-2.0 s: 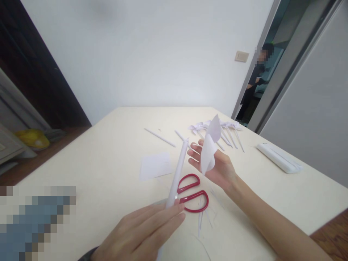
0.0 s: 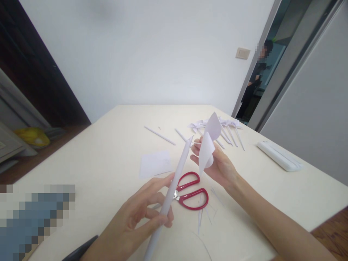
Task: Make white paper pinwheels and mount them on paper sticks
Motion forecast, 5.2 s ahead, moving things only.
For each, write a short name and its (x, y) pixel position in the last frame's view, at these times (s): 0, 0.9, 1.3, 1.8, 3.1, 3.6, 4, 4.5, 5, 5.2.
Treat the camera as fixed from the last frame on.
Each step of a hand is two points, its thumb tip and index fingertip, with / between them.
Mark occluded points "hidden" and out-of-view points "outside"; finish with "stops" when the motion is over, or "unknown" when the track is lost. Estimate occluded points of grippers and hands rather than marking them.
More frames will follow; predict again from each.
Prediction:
white paper pinwheel head: (209, 142) (206, 142) (212, 146) (218, 153) (220, 158) (217, 150) (216, 152) (216, 145) (219, 145) (219, 143)
left hand: (168, 210)/(177, 177) (170, 213)/(180, 179) (167, 217)/(178, 183) (166, 219)/(176, 186) (165, 215)/(175, 186) (165, 214)/(174, 187) (165, 209)/(172, 184) (164, 207)/(173, 183) (161, 208)/(173, 185) (160, 204)/(170, 182)
right hand: (208, 145)/(203, 144) (209, 147)/(197, 143) (213, 148)/(202, 145) (219, 151)/(207, 147) (213, 157)/(204, 149) (219, 154)/(210, 147) (214, 158)/(207, 148) (219, 155)/(208, 146) (226, 154)/(214, 148) (223, 154)/(214, 146)

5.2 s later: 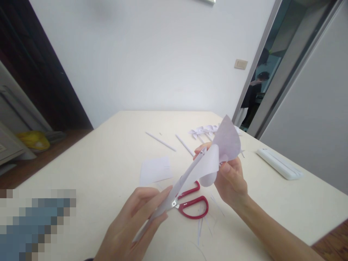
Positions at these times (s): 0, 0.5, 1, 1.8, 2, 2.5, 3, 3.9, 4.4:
white paper pinwheel head: (217, 152) (211, 164) (216, 163) (210, 157) (211, 156) (204, 155) (197, 153) (162, 200) (162, 200)
long thick rolled paper stick: (166, 203) (163, 203) (162, 203) (168, 203) (168, 205) (170, 202) (174, 205) (170, 255) (169, 255)
left hand: (160, 212)/(171, 189) (157, 209)/(168, 189) (155, 208)/(167, 189) (162, 214)/(173, 188) (165, 218)/(174, 196) (167, 214)/(174, 196) (172, 225)/(181, 203) (165, 196)/(171, 181) (164, 198)/(172, 180)
right hand: (222, 163)/(213, 154) (213, 178)/(209, 148) (220, 178)/(205, 157) (208, 167)/(203, 156) (204, 165)/(202, 155) (205, 163)/(199, 150) (199, 154)/(197, 154) (166, 200)/(163, 185) (166, 202)/(163, 185)

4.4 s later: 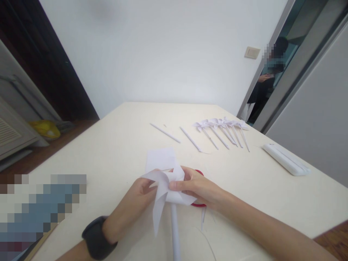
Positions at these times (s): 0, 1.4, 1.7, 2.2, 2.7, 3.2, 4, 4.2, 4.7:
white paper pinwheel head: (167, 187) (157, 176) (152, 172) (144, 165) (143, 161) (157, 146) (220, 120) (224, 123) (224, 128)
long thick rolled paper stick: (175, 236) (169, 225) (167, 223) (181, 220) (192, 212) (201, 198) (229, 149) (235, 149) (240, 150)
left hand: (170, 185)/(177, 169) (162, 178)/(164, 169) (159, 177)/(164, 171) (151, 168)/(152, 165) (149, 166)/(150, 155) (151, 167)/(153, 161) (153, 169)/(156, 166) stops
right hand: (172, 188)/(168, 173) (174, 175)/(165, 188) (174, 185)/(166, 179) (174, 206)/(165, 204) (177, 192)/(168, 196) (185, 174)/(177, 176) (225, 136)/(221, 135) (230, 137)/(229, 136) (234, 141)/(235, 139)

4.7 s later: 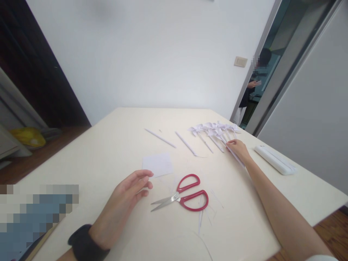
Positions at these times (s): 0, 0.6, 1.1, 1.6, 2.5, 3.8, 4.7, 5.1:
thin rolled paper stick: (160, 138) (160, 138) (160, 138) (155, 142) (148, 155) stops
medium rolled paper stick: (186, 144) (186, 144) (186, 144) (186, 144) (163, 151) (159, 152) stops
small white paper sheet: (158, 165) (158, 165) (158, 165) (158, 165) (154, 174) (146, 177) (141, 175) (144, 174)
left hand: (149, 176)/(152, 175) (149, 177)/(152, 178) (148, 177)/(151, 179) (149, 180)/(153, 182) (151, 188)/(158, 182) (143, 192)/(149, 186) (139, 188)/(139, 193) (138, 183)/(135, 191)
right hand: (228, 144)/(229, 142) (227, 140)/(228, 137) (183, 149)/(183, 144) (172, 153)/(173, 148) (186, 160)/(179, 152) (176, 180)/(169, 176) (173, 174)/(168, 171) (174, 175)/(166, 173)

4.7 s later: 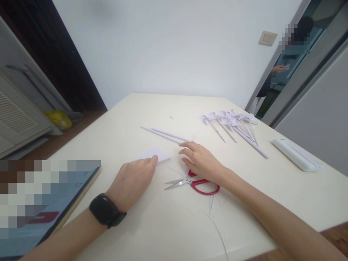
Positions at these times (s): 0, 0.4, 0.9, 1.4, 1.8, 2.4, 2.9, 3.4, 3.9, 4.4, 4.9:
small white paper sheet: (154, 156) (157, 155) (157, 155) (161, 148) (175, 149) (174, 163) (169, 159) (169, 161) (178, 164) (182, 159) (182, 159)
left hand: (153, 167)/(153, 172) (153, 163)/(149, 170) (152, 158)/(146, 166) (151, 151)/(143, 159) (168, 159)/(171, 151) (176, 167)/(181, 159) (171, 164)/(181, 157) (171, 163)/(176, 162) (175, 173)/(176, 181) (175, 180)/(173, 188) (177, 178)/(176, 186)
right hand: (185, 158)/(180, 155) (186, 159)/(179, 157) (183, 166)/(173, 156) (178, 167)/(174, 143) (188, 147)/(190, 144) (188, 166)/(167, 154) (172, 184)/(165, 151) (172, 178)/(166, 148) (177, 170)/(184, 171) (181, 161)/(179, 161) (180, 163)/(178, 159)

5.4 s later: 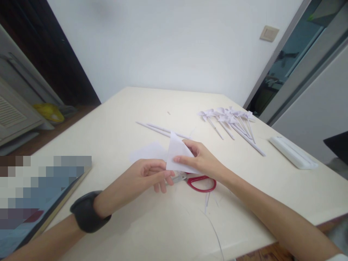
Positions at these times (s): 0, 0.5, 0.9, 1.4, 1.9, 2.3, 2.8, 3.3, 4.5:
small white paper sheet: (178, 155) (178, 155) (178, 155) (178, 156) (176, 154) (175, 153) (181, 172) (181, 179) (177, 212)
left hand: (173, 174)/(172, 182) (173, 173)/(173, 180) (172, 174)/(170, 179) (175, 175)/(172, 181) (169, 167)/(169, 178) (165, 166)/(164, 178) (166, 182)/(165, 194) (164, 190)/(158, 198) (171, 170)/(169, 178)
right hand: (176, 159)/(173, 155) (176, 159)/(174, 155) (176, 159)/(172, 155) (175, 160)/(173, 155) (178, 153)/(182, 157) (181, 150)/(190, 157) (180, 157)/(190, 158) (183, 156)/(188, 157) (172, 179)/(189, 184)

